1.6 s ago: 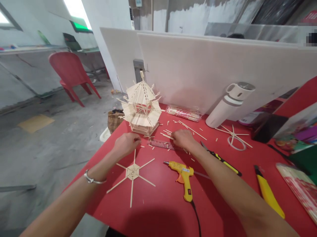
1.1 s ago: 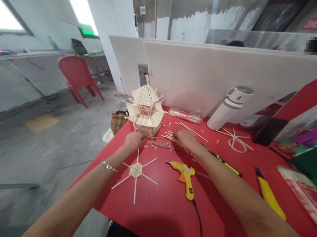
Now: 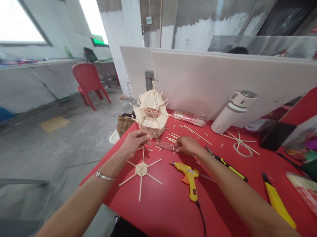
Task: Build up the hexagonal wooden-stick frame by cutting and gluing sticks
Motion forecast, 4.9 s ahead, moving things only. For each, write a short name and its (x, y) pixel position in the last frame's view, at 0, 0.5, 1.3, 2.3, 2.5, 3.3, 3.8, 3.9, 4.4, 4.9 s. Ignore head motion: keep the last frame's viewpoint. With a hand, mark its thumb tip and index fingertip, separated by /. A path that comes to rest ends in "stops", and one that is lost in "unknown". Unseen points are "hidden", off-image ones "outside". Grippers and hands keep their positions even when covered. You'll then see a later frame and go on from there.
clear plastic ruler: (167, 146) (162, 149) (160, 166) (160, 168) (161, 169) (182, 149) (184, 151) stops
yellow hot glue gun: (189, 175) (189, 175) (189, 175) (189, 175) (189, 175) (189, 175) (189, 175) (189, 175) (193, 174) (193, 168)
short wooden stick piece: (149, 139) (140, 141) (134, 150) (137, 150) (137, 150) (130, 185) (130, 189) (130, 190) (129, 187) (126, 186)
left hand: (152, 137)/(150, 136) (142, 143)/(140, 138) (135, 152)/(135, 141) (138, 153)/(138, 143) (138, 154)/(137, 144) (134, 188)/(131, 184) (134, 192)/(130, 188) (133, 192)/(130, 189) (132, 185)/(130, 186) (128, 188)/(126, 186)
right hand: (177, 151)/(178, 148) (169, 158)/(175, 160) (160, 173)/(166, 174) (159, 174)/(166, 177) (159, 176)/(166, 178) (183, 161)/(182, 157) (140, 210)/(139, 203) (148, 207)/(147, 199) (191, 190)/(198, 183) (184, 187)/(190, 178)

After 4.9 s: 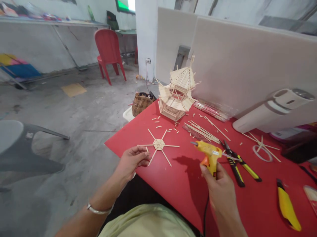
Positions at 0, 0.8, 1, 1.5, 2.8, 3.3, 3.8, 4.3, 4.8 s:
yellow hot glue gun: (211, 153) (179, 148) (176, 145) (166, 142) (167, 142) (168, 142) (168, 142) (172, 148) (170, 145)
left hand: (151, 152)/(146, 151) (150, 152)/(146, 155) (151, 151)/(148, 155) (151, 152)/(147, 155) stops
right hand: (202, 165)/(206, 160) (175, 157)/(186, 155) (176, 153)/(184, 147) (174, 150)/(178, 142) (174, 149)/(177, 144) (175, 150)/(177, 144) (174, 149)/(177, 143) (177, 155)/(181, 148) (176, 151)/(179, 146)

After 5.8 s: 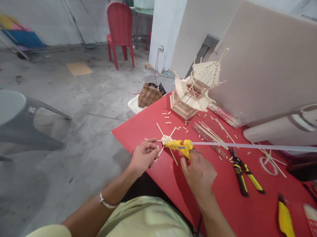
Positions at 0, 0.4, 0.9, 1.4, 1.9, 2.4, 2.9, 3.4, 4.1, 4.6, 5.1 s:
yellow hot glue gun: (182, 146) (182, 148) (186, 150) (211, 162) (212, 165) stops
short wooden stick piece: (158, 147) (158, 147) (158, 148) (161, 144) (161, 143) (160, 145) (158, 142) (163, 141) stops
left hand: (160, 151)/(157, 153) (160, 151)/(157, 154) (160, 149)/(157, 152) (163, 145)/(158, 149) (162, 145)/(157, 148) (156, 146)/(155, 151) (156, 144)/(155, 147) (167, 141)/(159, 144) stops
right hand: (187, 154)/(190, 149) (187, 156)/(190, 152) (190, 158)/(195, 153) (208, 170)/(216, 170) (178, 161)/(176, 156) (174, 163)/(172, 160) stops

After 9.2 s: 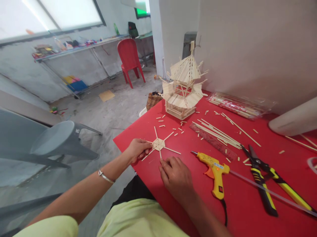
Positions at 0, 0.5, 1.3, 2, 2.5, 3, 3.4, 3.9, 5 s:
black and yellow snips: (262, 171) (262, 171) (262, 171) (262, 171) (262, 171) (262, 171) (260, 163) (278, 164) (183, 152)
short wooden stick piece: (152, 145) (151, 146) (151, 146) (151, 147) (150, 148) (145, 134) (198, 142) (190, 139) (158, 139)
left hand: (155, 144)/(149, 150) (153, 145)/(148, 150) (153, 145)/(150, 148) (151, 149)/(152, 148) (154, 148)/(152, 149) (148, 137)/(144, 137) (197, 147)/(193, 142) (188, 145)/(187, 141) (155, 142)/(159, 144)
right hand: (162, 167)/(160, 161) (162, 166)/(160, 161) (162, 166)/(160, 161) (162, 167)/(160, 161) (162, 167)/(160, 161) (163, 163)/(163, 154) (249, 167)/(270, 163) (271, 167)/(284, 174) (189, 173)/(183, 137)

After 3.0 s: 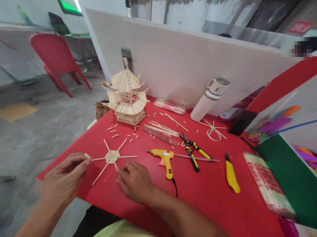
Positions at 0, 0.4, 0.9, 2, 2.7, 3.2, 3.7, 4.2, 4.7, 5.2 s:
black and yellow snips: (192, 149) (189, 145) (195, 142) (134, 158) (132, 161) (133, 164) stops
short wooden stick piece: (88, 156) (143, 146) (135, 146) (98, 157) (99, 159) (99, 164) (100, 166) (94, 171) (96, 169) (96, 167)
left hand: (93, 159)/(88, 161) (142, 150)/(141, 147) (133, 152)/(134, 148) (93, 162)/(102, 162) (98, 163)/(105, 167) (101, 167)/(109, 167) (102, 169)/(106, 176) (96, 173)/(101, 179) (96, 172)/(96, 182) (96, 168)/(101, 176)
right hand: (118, 180)/(118, 170) (184, 151)/(193, 144) (192, 146)/(198, 148) (138, 176)/(129, 146) (137, 179)/(127, 157) (137, 181)/(129, 164) (138, 185)/(133, 173) (135, 183)/(124, 162) (135, 182)/(130, 170) (137, 181)/(127, 161)

